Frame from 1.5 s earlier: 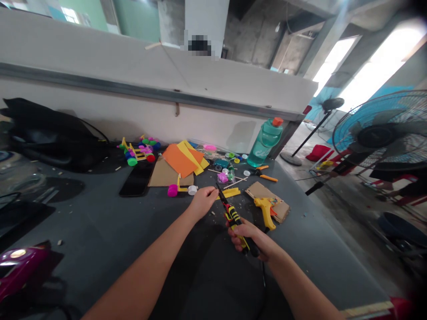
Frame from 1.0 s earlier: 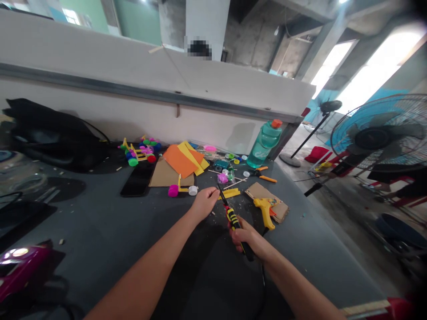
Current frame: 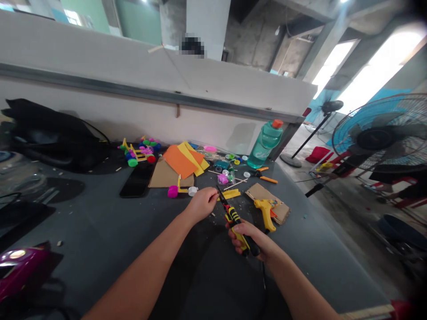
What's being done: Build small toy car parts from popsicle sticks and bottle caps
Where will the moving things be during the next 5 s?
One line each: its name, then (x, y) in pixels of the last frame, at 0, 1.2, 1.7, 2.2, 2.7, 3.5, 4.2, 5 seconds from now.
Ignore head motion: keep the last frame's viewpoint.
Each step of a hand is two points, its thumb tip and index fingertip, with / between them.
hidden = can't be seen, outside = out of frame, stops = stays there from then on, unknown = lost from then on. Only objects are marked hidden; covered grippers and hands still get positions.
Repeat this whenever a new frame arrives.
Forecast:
yellow and black snips: (234, 216) (232, 218) (232, 216) (233, 218) (233, 217) (235, 214) (236, 207) (245, 200)
left hand: (218, 195)/(214, 202) (220, 194)/(217, 202) (218, 191)/(212, 199) (220, 192)/(212, 199) (222, 192)/(214, 200) (223, 190)/(217, 200) (216, 190)/(216, 192) (216, 198)/(215, 198)
right hand: (234, 227)/(229, 225) (232, 234)/(230, 227) (231, 228)/(227, 224) (232, 229)/(227, 223) (230, 231)/(227, 224) (230, 230)/(231, 222) (234, 218)/(243, 202) (219, 199)/(215, 195)

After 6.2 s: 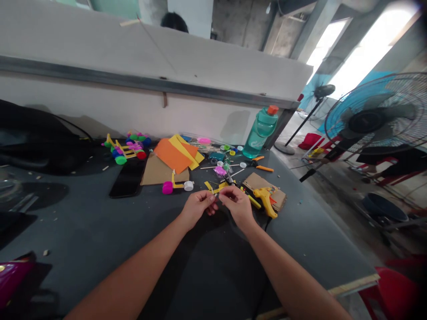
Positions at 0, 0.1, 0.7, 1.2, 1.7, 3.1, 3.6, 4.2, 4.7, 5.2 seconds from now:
yellow and black snips: (242, 191) (242, 191) (242, 191) (242, 191) (242, 191) (242, 191) (242, 191) (242, 191) (233, 194) (230, 195)
short wooden stick piece: (216, 194) (206, 189) (202, 185) (202, 186) (214, 195) (214, 199) (214, 199) (217, 198) (198, 184) (200, 187)
left hand: (216, 195)/(214, 201) (208, 189)/(208, 194) (203, 187)/(204, 191) (204, 188)/(205, 193) (213, 195)/(213, 200) (219, 203)/(216, 205) (220, 204)/(218, 205) (221, 200)/(220, 210) (199, 186)/(198, 196) (199, 188)/(199, 197)
right hand: (221, 196)/(221, 193) (223, 194)/(223, 191) (223, 196)/(217, 192) (215, 198)/(213, 199) (219, 196)/(216, 194) (216, 198)/(218, 200) (218, 199)/(219, 200) (217, 197)/(220, 202) (228, 204)/(240, 189) (230, 206)/(232, 193)

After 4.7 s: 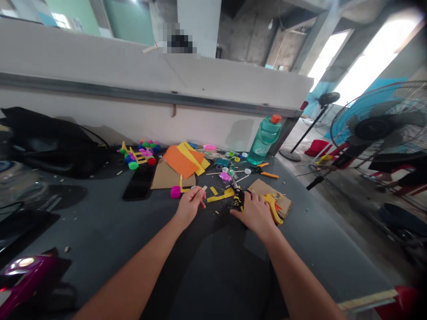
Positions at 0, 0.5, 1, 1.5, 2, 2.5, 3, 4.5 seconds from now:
yellow and black snips: (238, 198) (236, 199) (232, 212) (233, 215) (233, 214) (234, 215) (234, 214) (231, 218)
left hand: (205, 190)/(205, 199) (206, 192)/(205, 201) (209, 194)/(207, 203) (210, 197)/(207, 205) stops
right hand: (233, 208)/(245, 194) (235, 210)/(237, 198) (236, 225)/(231, 208) (238, 227)/(231, 207) (238, 227)/(230, 208) (239, 227)/(232, 209) (238, 226)/(232, 209) (236, 231)/(233, 216)

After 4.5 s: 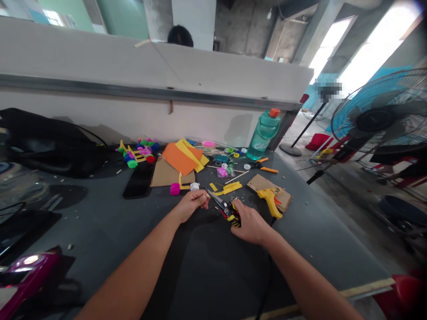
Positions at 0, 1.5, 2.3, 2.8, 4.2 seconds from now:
yellow and black snips: (230, 213) (230, 215) (230, 215) (230, 215) (240, 194)
short wooden stick piece: (206, 193) (206, 194) (206, 195) (207, 196) (224, 206)
left hand: (209, 196)/(206, 204) (209, 199)/(208, 206) (209, 200)/(209, 206) (210, 200)/(207, 207) (225, 207)/(220, 217)
right hand: (235, 226)/(232, 211) (234, 228)/(232, 212) (234, 228)/(231, 212) (234, 228)/(232, 213) (229, 203)/(227, 207)

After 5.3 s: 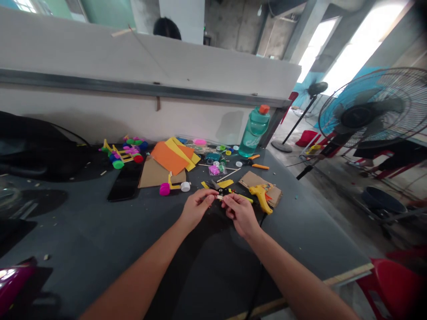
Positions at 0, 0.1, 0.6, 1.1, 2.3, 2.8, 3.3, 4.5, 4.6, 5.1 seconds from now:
yellow and black snips: (231, 193) (231, 193) (231, 193) (231, 193) (231, 193) (231, 193) (231, 193) (226, 199) (226, 198) (224, 205)
short wooden stick piece: (220, 197) (220, 198) (218, 197) (219, 202) (222, 201) (222, 202) (224, 202) (206, 189) (204, 190) (197, 186)
left hand: (215, 197)/(219, 197) (220, 200)/(224, 196) (218, 197)/(224, 199) (221, 204)/(218, 216) (227, 202)/(224, 212) (226, 203)/(226, 211) (228, 206)/(228, 214) (207, 189)/(205, 199) (207, 189)/(205, 198) (201, 187)/(200, 194)
right hand: (224, 198)/(224, 203) (224, 197)/(224, 202) (221, 200)/(220, 205) (221, 204)/(219, 203) (225, 199)/(225, 200) (224, 199)/(223, 200) (227, 198)/(226, 202) (228, 212)/(235, 192) (230, 212)/(236, 193) (229, 216)/(225, 198)

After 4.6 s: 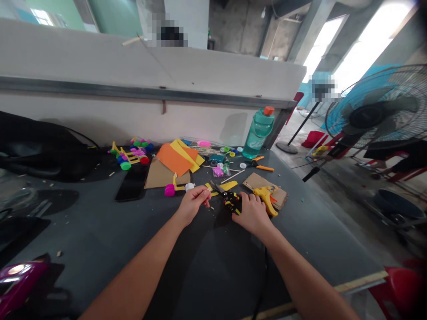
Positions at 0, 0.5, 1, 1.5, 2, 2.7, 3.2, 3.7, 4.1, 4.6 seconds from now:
yellow and black snips: (231, 200) (228, 206) (228, 206) (228, 208) (228, 206) (227, 207) stops
short wooden stick piece: (209, 191) (202, 187) (202, 187) (200, 188) (201, 188) stops
right hand: (235, 214)/(241, 195) (234, 218)/(229, 200) (234, 218)/(229, 198) (233, 220)/(229, 198) (233, 219)/(229, 198) (233, 219)/(229, 198) (234, 220)/(229, 199) (235, 220)/(229, 202) (234, 220)/(230, 200) (234, 221)/(230, 203)

